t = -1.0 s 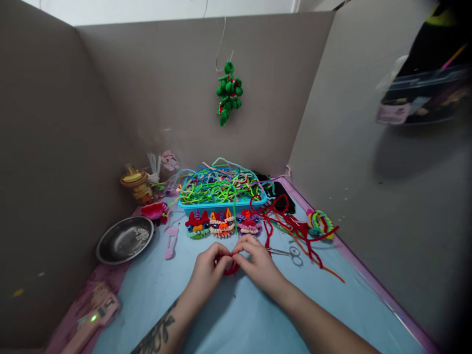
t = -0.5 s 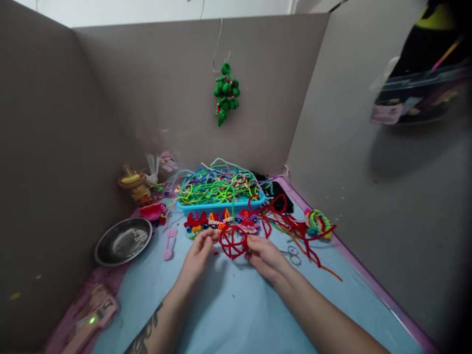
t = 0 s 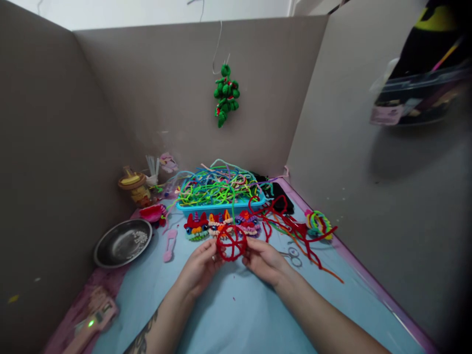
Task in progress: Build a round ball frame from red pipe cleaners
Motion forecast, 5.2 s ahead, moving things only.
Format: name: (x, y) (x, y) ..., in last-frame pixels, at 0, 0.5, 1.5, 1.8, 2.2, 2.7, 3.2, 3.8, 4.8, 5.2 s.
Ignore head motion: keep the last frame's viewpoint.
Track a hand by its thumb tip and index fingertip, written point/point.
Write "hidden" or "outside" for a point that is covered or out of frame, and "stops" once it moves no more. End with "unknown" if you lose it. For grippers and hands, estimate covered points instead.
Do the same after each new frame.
red pipe cleaner ball frame: (232, 243) (234, 255) (231, 269) (230, 270) (228, 259) (232, 245) (230, 245) (228, 248) (233, 252) (233, 248)
left hand: (219, 244)/(222, 241) (223, 249)/(225, 253) (229, 258)/(230, 268) (229, 255)/(227, 266) (216, 241)/(223, 247) (220, 245)/(224, 245) (218, 244)/(222, 246) (217, 244)/(220, 251) (229, 253)/(233, 255) (229, 254)/(231, 255)
right hand: (243, 241)/(242, 238) (244, 240)/(240, 236) (240, 261)/(235, 265) (238, 261)/(236, 265) (236, 255)/(241, 258) (245, 244)/(242, 241) (242, 245)/(241, 240) (238, 251)/(239, 245) (235, 256)/(233, 258) (237, 256)/(231, 257)

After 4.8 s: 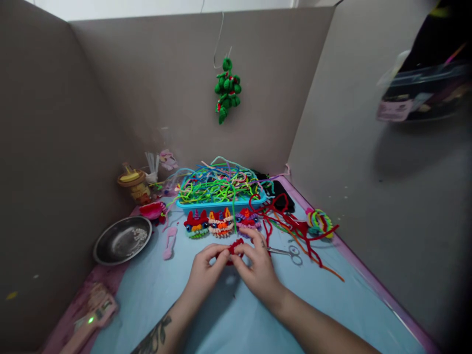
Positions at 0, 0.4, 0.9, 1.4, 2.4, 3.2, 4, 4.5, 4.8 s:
red pipe cleaner ball frame: (234, 250) (233, 246) (232, 251) (233, 249) (233, 262) (232, 267) (232, 264) (233, 265) (232, 257)
left hand: (230, 251)/(234, 253) (229, 252)/(232, 253) (231, 252)/(232, 251) (230, 252)/(234, 251) (231, 256)/(232, 263) (231, 259)/(230, 268) (231, 257)/(232, 266) (234, 260)/(236, 270) (222, 244)/(230, 244)
right hand: (236, 254)/(233, 256) (237, 255)/(232, 255) (239, 249)/(241, 248) (235, 255)/(231, 253) (238, 252)/(230, 253) (237, 258)/(232, 261) (238, 253)/(234, 254) (239, 257)/(233, 261) (241, 242)/(244, 249)

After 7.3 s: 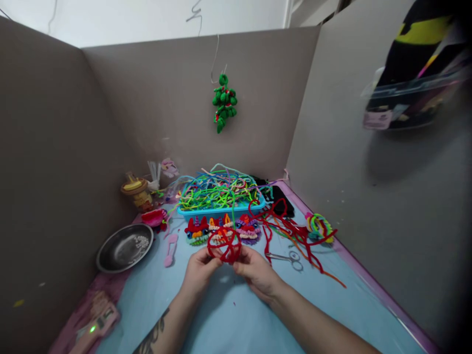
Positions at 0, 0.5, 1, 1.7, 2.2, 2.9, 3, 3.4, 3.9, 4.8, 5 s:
left hand: (223, 259)/(220, 261) (226, 263)/(224, 264) (225, 262)/(224, 261) (231, 263)/(224, 250) (231, 269)/(219, 254) (222, 263)/(211, 250) (221, 262)/(210, 250) (226, 269)/(217, 244) (232, 273)/(224, 243) (216, 259)/(223, 253) (218, 258)/(225, 256)
right hand: (233, 267)/(229, 253) (230, 263)/(228, 254) (231, 264)/(230, 255) (229, 265)/(229, 253) (231, 270)/(231, 262) (237, 266)/(231, 256) (236, 264)/(233, 259) (237, 259)/(234, 257) (239, 258)/(234, 255) (238, 251)/(240, 262) (234, 255)/(239, 268)

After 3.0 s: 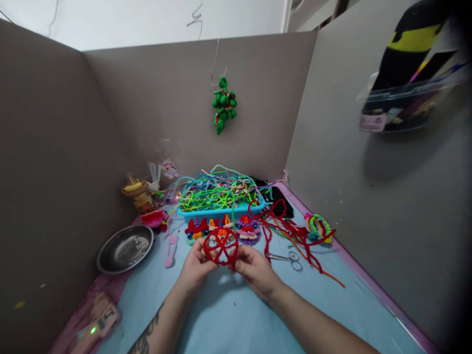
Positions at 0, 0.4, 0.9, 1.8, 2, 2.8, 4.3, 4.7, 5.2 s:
left hand: (221, 262)/(210, 250) (226, 269)/(217, 244) (231, 272)/(224, 244) (216, 259)/(223, 253) (217, 258)/(225, 256) (208, 242)/(217, 244) (210, 247)/(212, 247) (204, 243)/(203, 246) (214, 247)/(219, 248)
right hand: (235, 264)/(233, 259) (236, 259)/(234, 257) (238, 257)/(234, 255) (237, 251)/(240, 262) (234, 255)/(239, 267) (242, 250)/(239, 252) (230, 249)/(229, 251) (223, 251)/(221, 247) (223, 253)/(223, 248)

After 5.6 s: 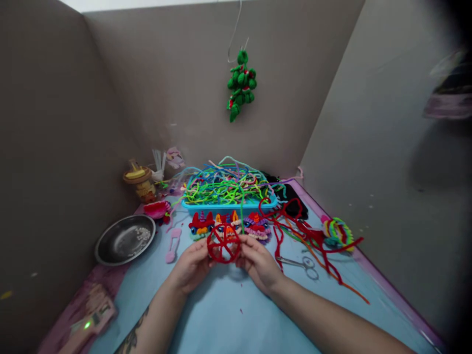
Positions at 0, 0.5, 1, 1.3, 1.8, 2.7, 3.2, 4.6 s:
red pipe cleaner ball frame: (223, 244) (227, 258) (231, 265) (236, 256) (235, 260) (233, 260) (234, 254) (229, 249)
left hand: (215, 245)/(219, 248) (218, 251)/(217, 257) (221, 248)/(220, 251) (228, 257)/(229, 241) (231, 259)/(233, 252) (229, 262)/(236, 261) (228, 256)/(228, 250) (226, 248)/(215, 238)
right hand: (239, 247)/(235, 241) (242, 249)/(238, 239) (243, 260)/(235, 262) (244, 257)/(235, 256) (242, 259)/(233, 256) (239, 259)/(236, 261) (241, 258)/(237, 255) (241, 259)/(235, 256)

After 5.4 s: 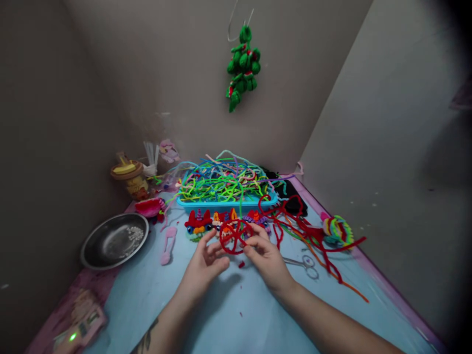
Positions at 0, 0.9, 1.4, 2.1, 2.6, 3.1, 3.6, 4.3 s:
red pipe cleaner ball frame: (235, 237) (236, 259) (237, 263) (234, 260) (235, 263) (229, 250) (232, 253) (224, 242)
left hand: (229, 256)/(216, 232) (225, 253)/(219, 231) (226, 255)/(223, 233) (226, 254)/(221, 232) (227, 255)/(226, 239) (217, 248)/(217, 232) (219, 250)/(218, 231) (226, 255)/(218, 229)
right hand: (243, 247)/(242, 249) (249, 267)/(234, 236) (247, 268)/(233, 236) (247, 264)/(233, 238) (244, 265)/(232, 239) (244, 247)/(237, 234) (248, 250)/(246, 234) (242, 259)/(236, 236)

